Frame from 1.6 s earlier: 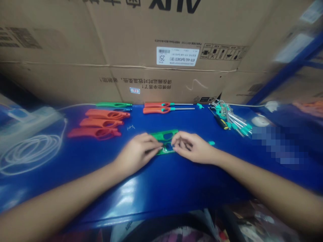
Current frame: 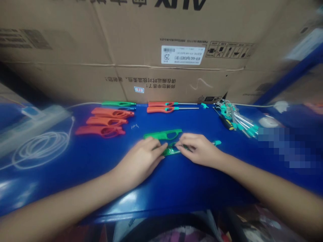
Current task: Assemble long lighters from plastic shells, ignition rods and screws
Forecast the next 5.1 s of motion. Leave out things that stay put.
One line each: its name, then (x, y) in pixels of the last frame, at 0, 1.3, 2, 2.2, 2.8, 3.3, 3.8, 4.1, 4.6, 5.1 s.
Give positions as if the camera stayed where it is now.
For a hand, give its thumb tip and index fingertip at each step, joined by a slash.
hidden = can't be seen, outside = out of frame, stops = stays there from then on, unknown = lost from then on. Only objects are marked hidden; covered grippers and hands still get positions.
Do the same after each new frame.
right hand: (179, 148)/(175, 150) (182, 148)/(180, 151) (182, 148)/(182, 150) (181, 147)/(183, 149) (183, 150)/(181, 152) (182, 150)/(180, 151) (184, 150)/(182, 153) (184, 147)/(183, 150) (183, 148)/(181, 150) (183, 150)/(181, 149)

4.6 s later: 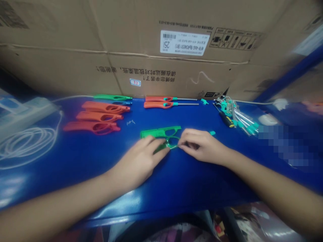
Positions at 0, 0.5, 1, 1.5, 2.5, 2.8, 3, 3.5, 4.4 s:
green lighter shell with ignition rod: (169, 145) (168, 144) (170, 145) (172, 145) (173, 149) (173, 150) (173, 150) (172, 150) (168, 153)
small teal trigger: (204, 101) (204, 101) (204, 101) (205, 102) (203, 110) (204, 114) (202, 118) (194, 127) (176, 147)
left hand: (157, 156)/(170, 149) (158, 153)/(171, 148) (162, 152)/(171, 146) (155, 153)/(174, 149) (161, 158)/(176, 154) (161, 158)/(175, 155) (162, 156)/(174, 153) (165, 153)/(173, 146) (167, 156)/(172, 149)
right hand: (182, 146)/(179, 148) (182, 149)/(179, 147) (185, 149)/(180, 149) (200, 114)/(199, 105) (202, 113)/(200, 106) (202, 116)/(201, 114) (207, 119)/(202, 119) (198, 129)/(199, 130) (183, 150)/(181, 150)

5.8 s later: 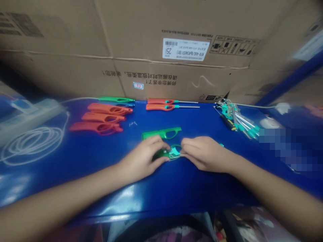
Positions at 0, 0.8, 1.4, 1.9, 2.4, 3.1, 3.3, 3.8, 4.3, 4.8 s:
green lighter shell with ignition rod: (167, 155) (169, 155) (170, 154) (171, 153) (172, 151) (173, 151) (172, 150) (171, 150) (166, 150) (168, 152)
clear plastic fuel tank: hidden hidden hidden hidden hidden hidden hidden (195, 112) (166, 144) (163, 145)
left hand: (167, 157)/(171, 151) (167, 158)/(174, 149) (167, 157)/(174, 146) (166, 157)/(176, 150) (165, 158)/(176, 151) (166, 157)/(175, 148) (166, 156)/(174, 148) (168, 150)/(174, 137) (168, 143)/(171, 142) (168, 151)/(164, 147)
right hand: (182, 154)/(185, 155) (183, 155)/(183, 156) (184, 152)/(184, 153) (184, 155)/(184, 155) (216, 113)/(214, 115) (226, 111)/(231, 112) (227, 114)/(230, 115) (194, 119)/(200, 122) (174, 155)/(176, 149) (179, 152)/(179, 153)

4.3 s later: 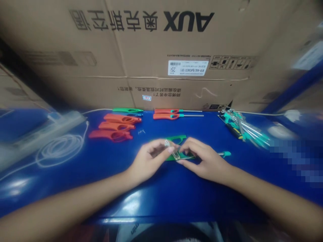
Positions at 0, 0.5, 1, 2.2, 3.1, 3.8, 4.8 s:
clear plastic fuel tank: (172, 150) (170, 151) (170, 156) (171, 159) stops
left hand: (174, 149)/(177, 148) (174, 157)/(171, 153) (175, 160)/(173, 157) (177, 161)/(174, 158) (177, 164)/(174, 160) stops
right hand: (180, 160)/(181, 155) (185, 158)/(184, 160) (183, 156)/(186, 155) (181, 158)/(183, 159) (182, 158)/(183, 160) (181, 158)/(183, 162) (181, 159)/(182, 162)

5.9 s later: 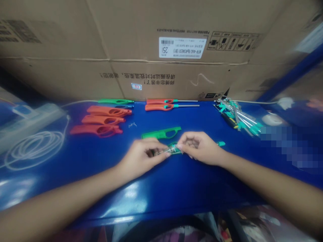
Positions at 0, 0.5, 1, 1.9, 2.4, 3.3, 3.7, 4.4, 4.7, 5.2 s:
green lighter shell with ignition rod: (171, 151) (171, 151) (171, 151) (164, 150) (163, 151) (163, 154) (163, 154) (163, 153) (164, 152) (168, 152)
clear plastic fuel tank: (164, 152) (164, 151) (162, 152) (157, 150) (157, 151) (158, 154) (159, 154) (159, 154) (160, 152) hidden
left hand: (169, 155)/(170, 152) (169, 155)/(170, 151) (168, 154)/(170, 149) (157, 154)/(161, 151) (156, 153)/(160, 154) (157, 158)/(160, 159) (158, 158)/(159, 159) (159, 157)/(156, 159) (158, 157)/(157, 153) (165, 164)/(176, 156)
right hand: (174, 149)/(180, 149) (174, 150)/(180, 150) (176, 148)/(180, 150) (182, 150)/(172, 145) (180, 163)/(166, 152) (180, 164)/(167, 156) (180, 164)/(166, 154) (178, 163)/(166, 154) (183, 153)/(183, 152) (182, 152)/(183, 154)

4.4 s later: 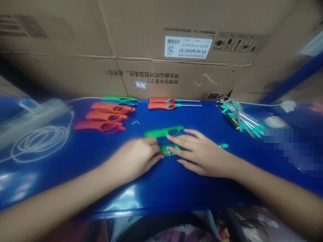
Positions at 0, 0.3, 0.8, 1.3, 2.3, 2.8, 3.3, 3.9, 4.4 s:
green lighter shell cover half: (164, 132) (164, 132) (164, 132) (164, 132) (164, 132) (165, 133) (177, 130) (174, 142) (170, 145)
left hand: (162, 155)/(158, 157) (161, 154)/(160, 150) (168, 162)/(178, 154) (168, 159)/(178, 152) (168, 160)/(177, 153) (167, 159)/(175, 154) (167, 161)/(177, 153) (161, 149)/(174, 141) (162, 154)/(170, 142)
right hand: (180, 161)/(169, 151) (186, 151)/(185, 150) (184, 151)/(185, 152) (183, 150)/(183, 152) (185, 150)/(184, 152) (188, 138)/(177, 137) (189, 132)/(190, 131) (185, 137)/(179, 134) (179, 151)/(174, 140)

